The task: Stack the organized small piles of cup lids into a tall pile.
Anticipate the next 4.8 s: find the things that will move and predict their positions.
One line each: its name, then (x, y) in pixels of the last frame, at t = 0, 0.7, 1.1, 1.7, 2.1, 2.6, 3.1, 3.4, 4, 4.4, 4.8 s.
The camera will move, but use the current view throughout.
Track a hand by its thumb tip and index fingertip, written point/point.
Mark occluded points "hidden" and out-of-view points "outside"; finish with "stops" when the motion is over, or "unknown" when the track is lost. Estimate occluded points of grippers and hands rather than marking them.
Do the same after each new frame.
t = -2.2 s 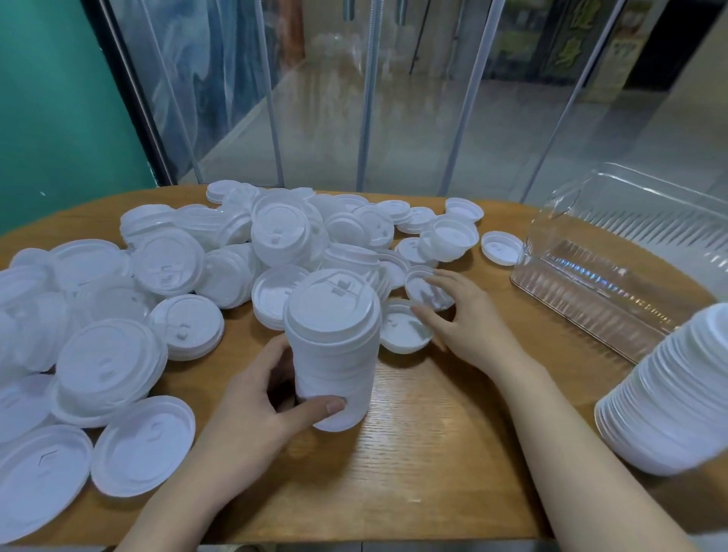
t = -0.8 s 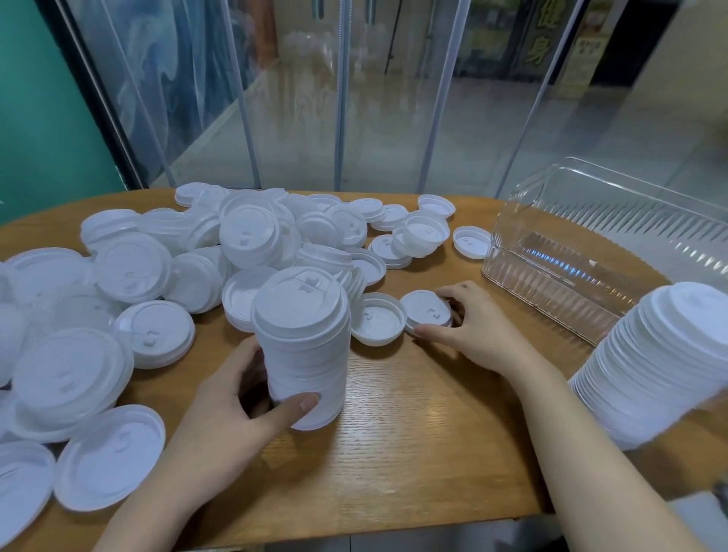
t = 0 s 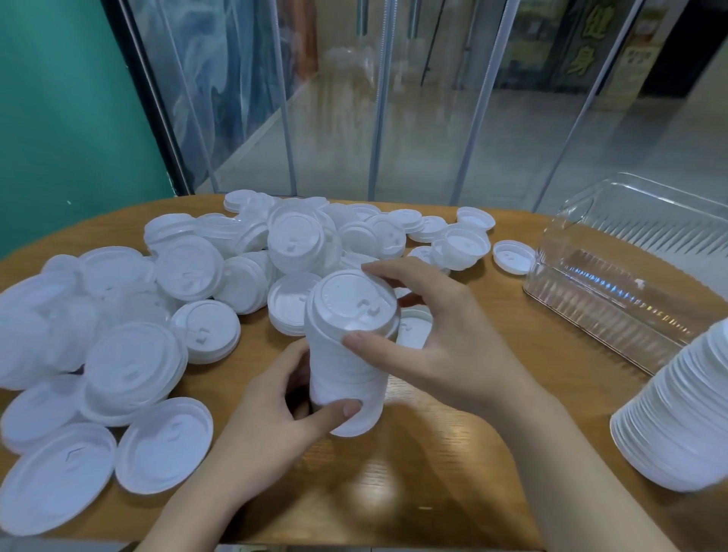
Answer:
tall stack of white cup lids: (347, 370) (360, 359) (360, 359) (379, 361) (475, 372) (577, 385) (611, 393) (617, 398) (615, 395) (619, 397) (622, 401)
small bunch of white cup lids: (354, 303) (373, 310) (370, 315) (381, 310) (498, 329) (635, 350) (677, 359) (688, 370) (687, 360) (690, 361) (700, 372)
left hand: (355, 410)/(342, 343) (354, 416)/(340, 345) (344, 424)/(334, 359) (364, 440)/(363, 363) (467, 448)/(465, 369) (560, 463)/(575, 395) (597, 476)/(621, 408) (606, 471)/(631, 410) (598, 469)/(616, 406) (606, 471)/(609, 404) (597, 469)/(567, 377)
right hand: (346, 341)/(359, 277) (359, 380)/(374, 285) (342, 397)/(361, 320) (359, 391)/(381, 328) (459, 410)/(491, 353) (570, 412)/(610, 379) (605, 417)/(648, 429) (609, 432)/(651, 428) (649, 434)/(669, 441) (649, 438)/(676, 437) (658, 461)/(688, 446)

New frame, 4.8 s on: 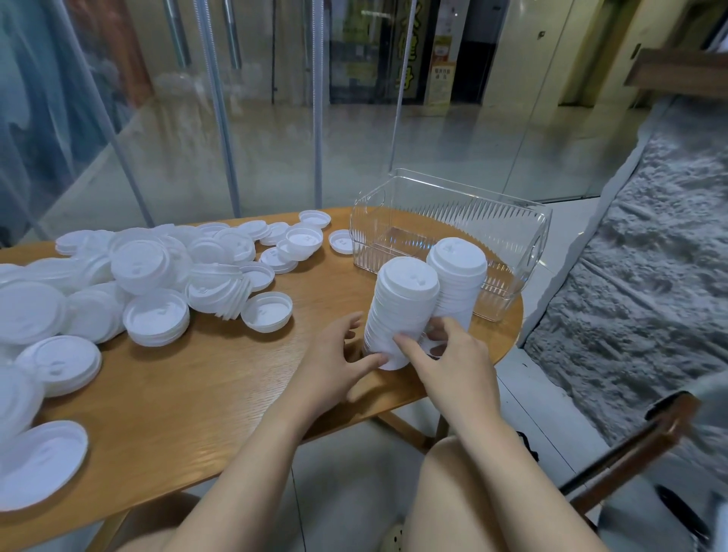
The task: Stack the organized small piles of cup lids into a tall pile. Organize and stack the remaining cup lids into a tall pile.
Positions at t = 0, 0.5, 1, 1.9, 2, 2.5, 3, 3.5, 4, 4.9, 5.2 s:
short stack of white cup lids: (266, 312) (266, 312) (259, 319) (215, 360) (215, 362) (215, 363) (221, 368) (215, 389) (222, 384) (216, 388) (210, 390)
few nested white cup lids: hidden hidden hidden hidden hidden (219, 277) (263, 313) (238, 362) (225, 373) (221, 379) (216, 381)
left hand: (386, 355)/(366, 307) (302, 362)/(288, 329) (257, 348)/(260, 322) (236, 391)/(212, 337) (238, 388)/(213, 342) (242, 390)/(217, 337) (247, 395)/(221, 343) (232, 410)/(216, 342) (233, 410)/(217, 346) (226, 412)/(219, 359) (220, 415)/(213, 361)
right hand: (398, 332)/(423, 322) (385, 358)/(408, 361) (281, 349)/(269, 322) (238, 329)/(234, 335) (240, 329)/(239, 333) (215, 321)/(236, 270) (247, 336)/(260, 285) (235, 390)/(233, 337) (224, 407)/(220, 349) (238, 339)/(227, 336) (233, 351)/(221, 346)

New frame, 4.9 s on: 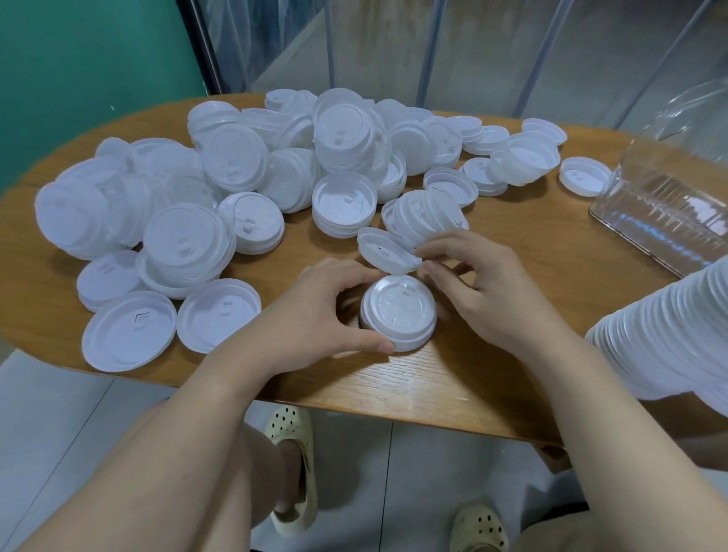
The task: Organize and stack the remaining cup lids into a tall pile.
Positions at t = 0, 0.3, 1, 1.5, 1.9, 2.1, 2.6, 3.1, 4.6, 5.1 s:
few nested white cup lids: (399, 307) (394, 308) (394, 309) (399, 303) (397, 302) (378, 306) hidden hidden hidden hidden
few nested white cup lids: (389, 250) (390, 249) (449, 275) (453, 275) (446, 270) (423, 287) (404, 302) (402, 303) (395, 303) hidden
few nested white cup lids: (447, 214) (447, 214) (447, 214) (447, 214) (447, 214) (447, 214) (447, 214) (447, 214) (446, 207) (400, 283)
right hand: (428, 265)/(415, 256) (413, 276)/(401, 264) (482, 271)/(482, 251) (431, 298)/(459, 259) (434, 294)/(453, 243) (417, 317)/(427, 253) (399, 338)/(405, 267) (394, 332)/(398, 269) (427, 206)/(445, 205) (390, 318)/(406, 256)

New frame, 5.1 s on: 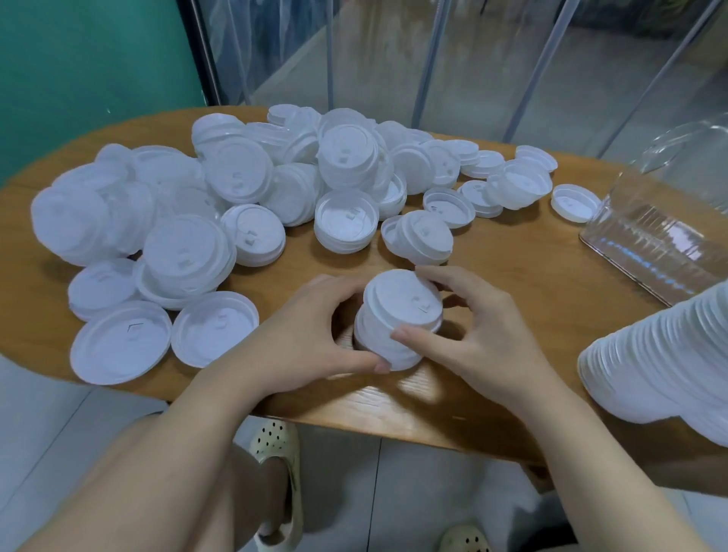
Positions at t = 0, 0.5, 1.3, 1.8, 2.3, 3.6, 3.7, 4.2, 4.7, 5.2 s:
short stack of white cup lids: (390, 340) (391, 339) (391, 338) (392, 337) (393, 337) (392, 334) (395, 334) (394, 333) (394, 325) (391, 325)
few nested white cup lids: (404, 302) (396, 321) (394, 319) (395, 318) hidden hidden hidden hidden hidden hidden
few nested white cup lids: (428, 234) (428, 234) (428, 234) (426, 228) (403, 308) (395, 313) (397, 313) (402, 310) hidden hidden
few nested white cup lids: (417, 245) (417, 245) (417, 245) (417, 245) (417, 245) (417, 245) (417, 245) (413, 237) (412, 284) (400, 304)
left hand: (388, 370)/(401, 293) (391, 369)/(395, 292) (390, 365)/(393, 291) (389, 368)/(395, 294) (387, 369)/(394, 292) (393, 362)/(396, 291) (392, 362)/(395, 290) (388, 365)/(394, 292) (396, 354)/(397, 283) (392, 355)/(388, 287)
right hand: (394, 336)/(409, 275) (388, 356)/(397, 288) (432, 258)/(458, 225) (410, 244)/(446, 210) (400, 343)/(409, 281) (393, 327)/(399, 278) (412, 278)/(425, 249) (388, 253)/(424, 228) (399, 311)/(413, 250) (390, 333)/(400, 264)

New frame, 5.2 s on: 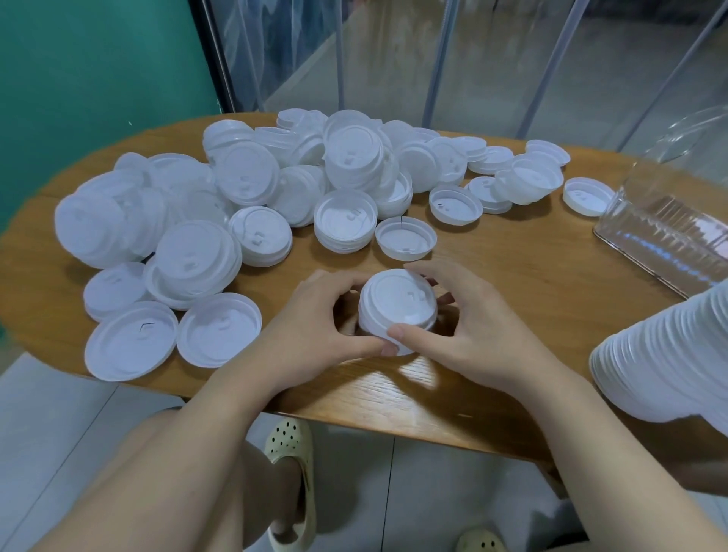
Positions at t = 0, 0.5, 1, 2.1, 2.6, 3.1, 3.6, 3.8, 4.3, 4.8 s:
short stack of white cup lids: (395, 322) (396, 322) (394, 319) (391, 319) (390, 319) (390, 319) (388, 320) (389, 320) (383, 315) (374, 310)
white plastic cup lid: (406, 239) (406, 239) (404, 236) (438, 270) (434, 247) (392, 287) (386, 295) (386, 296) (380, 289) (369, 282)
translucent white cup lid: hidden hidden hidden hidden hidden (342, 213) (342, 213) (342, 213) (342, 213) (374, 216)
left hand: (396, 353)/(391, 284) (397, 351)/(393, 283) (395, 358)/(389, 276) (395, 347)/(394, 285) (394, 347)/(393, 282) (394, 352)/(394, 283) (391, 352)/(389, 287) (393, 357)/(391, 279) (394, 345)/(383, 269) (385, 341)/(372, 266)
right hand: (392, 330)/(403, 262) (386, 338)/(399, 265) (406, 270)/(408, 236) (425, 272)/(463, 234) (418, 266)/(441, 230) (385, 323)/(392, 261) (378, 327)/(386, 270) (374, 330)/(385, 273) (386, 207)/(391, 214) (397, 208)/(399, 218)

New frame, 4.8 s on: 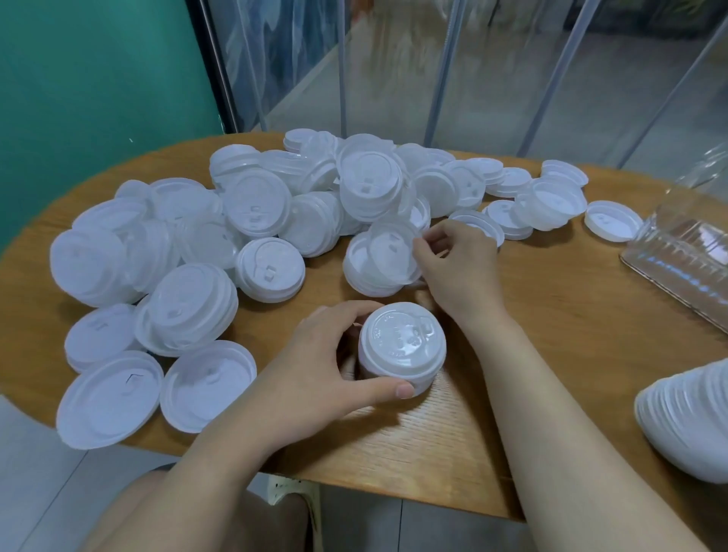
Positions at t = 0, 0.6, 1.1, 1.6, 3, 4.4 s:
translucent white cup lid: (395, 250) (489, 306) (530, 321) (513, 314) (411, 332) (412, 331)
translucent white cup lid: hidden (386, 264) (386, 264) (386, 264) (386, 264) (421, 256)
right hand: (417, 239)/(418, 249) (511, 287)/(508, 265) (543, 296)/(536, 283) (514, 323)/(500, 301) (409, 363)/(402, 302) (448, 256)/(449, 270)

